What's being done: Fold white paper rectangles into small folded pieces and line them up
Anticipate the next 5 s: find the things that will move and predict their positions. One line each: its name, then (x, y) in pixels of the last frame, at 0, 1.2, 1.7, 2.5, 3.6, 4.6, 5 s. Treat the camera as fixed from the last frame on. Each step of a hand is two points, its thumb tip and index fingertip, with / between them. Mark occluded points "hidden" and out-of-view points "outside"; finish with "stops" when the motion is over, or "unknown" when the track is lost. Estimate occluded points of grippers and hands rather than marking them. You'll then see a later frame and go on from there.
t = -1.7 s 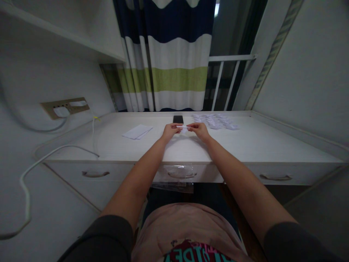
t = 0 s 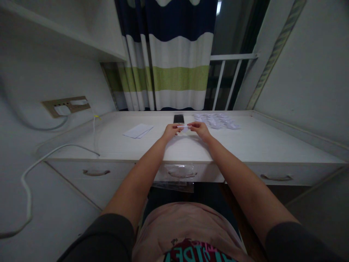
left hand: (184, 128)/(184, 126) (185, 126)/(185, 127) (186, 127)/(184, 128) (188, 132)/(185, 133) (188, 135)/(185, 134) (188, 130)/(188, 129) (188, 133)/(187, 128)

